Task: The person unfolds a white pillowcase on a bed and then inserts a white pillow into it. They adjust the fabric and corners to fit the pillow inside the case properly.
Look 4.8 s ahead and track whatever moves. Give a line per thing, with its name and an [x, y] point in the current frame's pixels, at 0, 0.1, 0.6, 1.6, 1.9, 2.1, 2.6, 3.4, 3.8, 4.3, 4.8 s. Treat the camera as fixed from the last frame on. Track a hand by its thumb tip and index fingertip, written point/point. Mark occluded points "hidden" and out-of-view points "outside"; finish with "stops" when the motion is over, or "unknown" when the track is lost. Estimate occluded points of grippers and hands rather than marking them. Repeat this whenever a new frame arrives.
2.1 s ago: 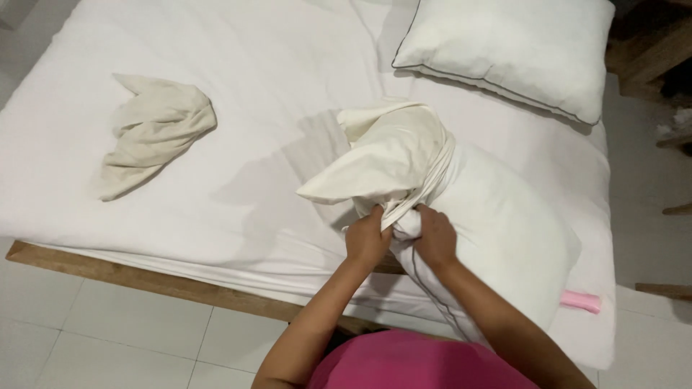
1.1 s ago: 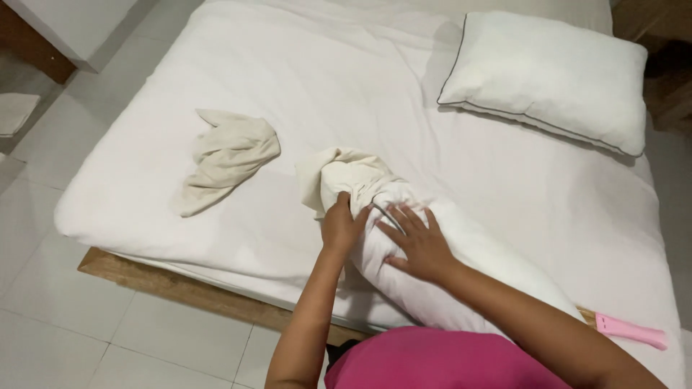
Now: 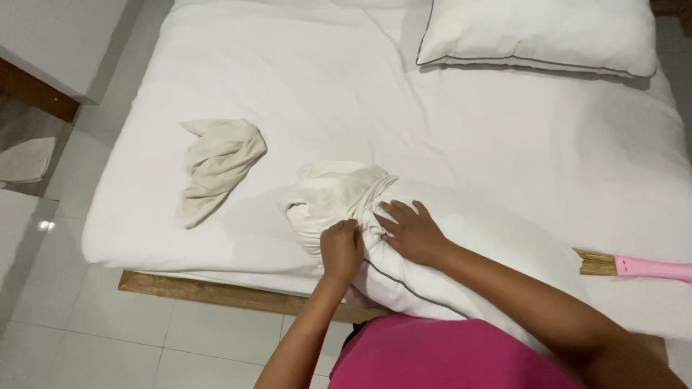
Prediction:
white pillow with dark piping: [460, 259] [459, 256] [468, 259] [464, 262] [461, 260] [455, 253] [456, 256] [480, 258] [517, 234] [468, 254] [448, 253]
off-white pillowcase: [335, 203] [347, 210] [342, 206] [344, 210] [338, 222] [339, 218] [352, 221] [341, 211] [363, 147] [341, 171] [339, 166]
left hand: [362, 234]/[360, 237] [388, 252]/[388, 253] [397, 216]/[391, 213] [425, 200]/[418, 191] [415, 186]/[411, 182] [414, 181]/[410, 173] [439, 198]/[437, 185] [411, 193]/[405, 174] [394, 207]/[386, 194] [355, 207]/[346, 191] [347, 190]/[348, 174]
right hand: [386, 239]/[377, 216] [387, 237]/[379, 216] [419, 257]/[421, 222] [432, 221]/[447, 198] [443, 231]/[451, 209] [445, 233]/[451, 212] [439, 232]/[445, 213] [464, 188]/[484, 181] [454, 242]/[469, 231] [396, 256]/[373, 208] [372, 239]/[367, 198]

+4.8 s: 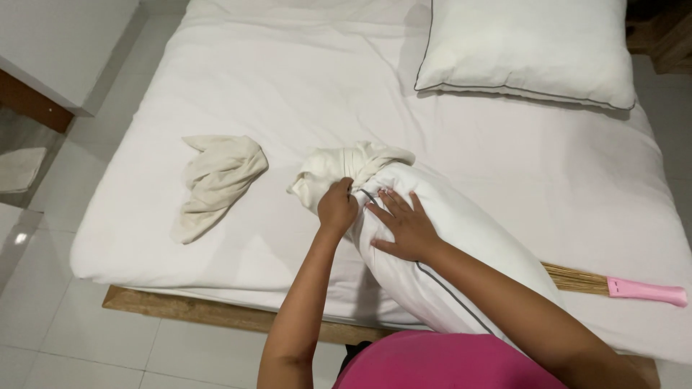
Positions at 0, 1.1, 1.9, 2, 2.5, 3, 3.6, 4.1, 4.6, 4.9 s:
white pillow with dark piping: [449, 259] [441, 271] [440, 273] [435, 270] [433, 272] [427, 270] [420, 264] [474, 263] [471, 275] [444, 283]
off-white pillowcase: [341, 173] [330, 195] [347, 222] [344, 214] [329, 216] [334, 227] [329, 213] [357, 185] [343, 189] [332, 199]
left hand: [348, 196]/[350, 180] [373, 194]/[350, 196] [369, 274]/[361, 275] [375, 250]/[357, 236] [393, 188]/[387, 188] [390, 243]/[387, 234] [367, 226]/[366, 215] [393, 226]/[352, 193] [343, 233]/[338, 221] [324, 235]/[326, 227]
right hand: [373, 245]/[369, 204] [410, 250]/[415, 215] [413, 243]/[408, 226] [407, 246]/[402, 226] [421, 242]/[435, 219] [425, 222]/[440, 208] [455, 193]/[456, 206] [433, 256]/[440, 263] [414, 246]/[417, 212] [386, 290]/[372, 233]

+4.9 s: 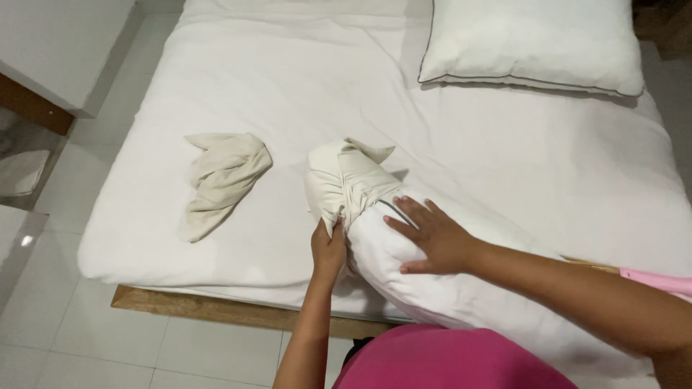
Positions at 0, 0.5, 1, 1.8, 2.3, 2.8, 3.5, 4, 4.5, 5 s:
white pillow with dark piping: [460, 265] [452, 262] [460, 285] [458, 294] [449, 285] [451, 278] [437, 276] [461, 275] [456, 270] [458, 259]
off-white pillowcase: [346, 184] [349, 206] [347, 206] [344, 210] [359, 215] [351, 220] [349, 214] [386, 203] [385, 201] [380, 187]
left hand: [339, 219]/[340, 212] [388, 256]/[391, 245] [382, 278]/[383, 267] [381, 229]/[377, 223] [445, 241]/[435, 243] [413, 264]/[407, 266] [385, 258]/[373, 256] [423, 242]/[412, 252] [413, 244]/[385, 222] [399, 230]/[401, 224]
right hand: [401, 272]/[386, 216] [381, 242]/[373, 219] [413, 237]/[402, 200] [408, 279]/[398, 251] [400, 274]/[393, 260] [411, 231]/[410, 225] [425, 223]/[418, 215] [457, 232]/[452, 223] [435, 245]/[434, 237] [410, 230]/[403, 192]

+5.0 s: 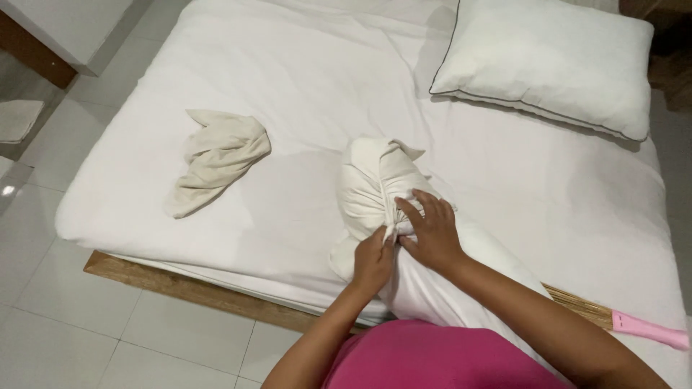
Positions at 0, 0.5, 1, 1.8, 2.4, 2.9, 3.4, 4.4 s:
white pillow with dark piping: [443, 276] [462, 269] [474, 287] [483, 287] [511, 276] [494, 288] [486, 291] [467, 282]
off-white pillowcase: [376, 192] [390, 206] [398, 214] [416, 223] [436, 218] [418, 260] [425, 259] [413, 265]
left hand: [389, 238]/[391, 232] [432, 284]/[419, 289] [452, 303]/[433, 307] [469, 320]/[454, 315] [409, 242]/[412, 231] [476, 301]/[481, 296] [355, 229]/[344, 229] [365, 256]/[366, 259]
right hand: [399, 240]/[398, 201] [427, 209]/[432, 187] [431, 225]/[431, 216] [461, 204]/[455, 186] [498, 268]/[516, 233] [512, 253]/[513, 239] [511, 239]/[526, 229] [442, 217]/[468, 201]

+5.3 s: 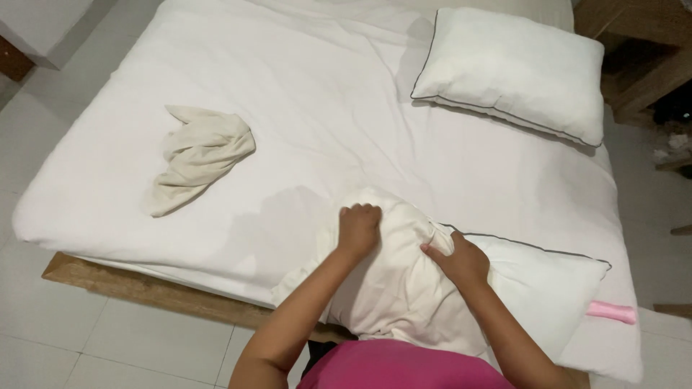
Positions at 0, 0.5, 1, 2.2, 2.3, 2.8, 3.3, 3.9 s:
white pillow with dark piping: [465, 286] [473, 284] [468, 313] [410, 296] [407, 300] [401, 298] [417, 304] [421, 303]
off-white pillowcase: [395, 270] [398, 270] [373, 268] [346, 218] [341, 229] [331, 237] [352, 239] [359, 237]
left hand: [378, 226]/[381, 226] [372, 212]/[371, 218] [366, 217]/[361, 219] [348, 225]/[348, 218] [332, 237]/[333, 230] [319, 250]/[321, 249] [333, 224]/[325, 210] [335, 226]/[334, 224]
right hand: [420, 249]/[452, 237] [446, 227]/[444, 234] [407, 289]/[417, 287] [370, 223]/[371, 213] [359, 236]/[365, 221] [353, 216]/[353, 213] [391, 227]/[389, 225] [395, 231]/[396, 233]

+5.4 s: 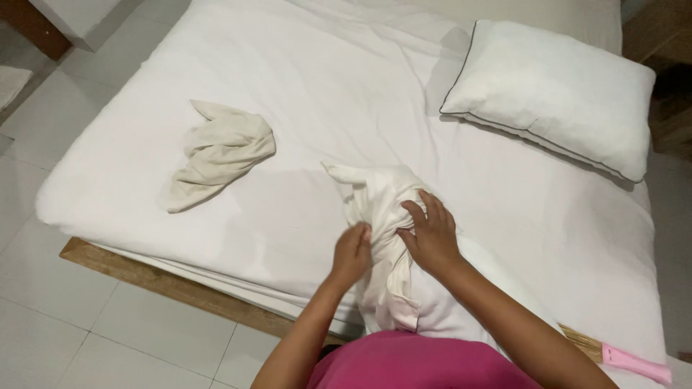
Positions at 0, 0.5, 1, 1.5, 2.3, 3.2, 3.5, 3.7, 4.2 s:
white pillow with dark piping: [449, 292] [457, 294] [460, 290] [463, 296] [439, 282] [448, 285] [447, 287] [447, 285] [452, 288]
off-white pillowcase: [387, 227] [389, 217] [394, 217] [388, 216] [375, 208] [384, 209] [380, 221] [386, 218] [389, 214]
left hand: [368, 237]/[370, 234] [374, 208]/[371, 200] [391, 190]/[384, 182] [417, 223]/[403, 206] [376, 208]/[371, 208] [361, 219]/[362, 217] [363, 259]/[367, 256] [360, 237]/[362, 233] [375, 212]/[373, 202]
right hand: [399, 234]/[405, 203] [415, 211]/[412, 204] [412, 202]/[414, 197] [416, 248]/[419, 252] [390, 176]/[386, 171] [393, 222]/[397, 194] [401, 226]/[397, 206] [416, 203]/[410, 194] [415, 202]/[414, 197]

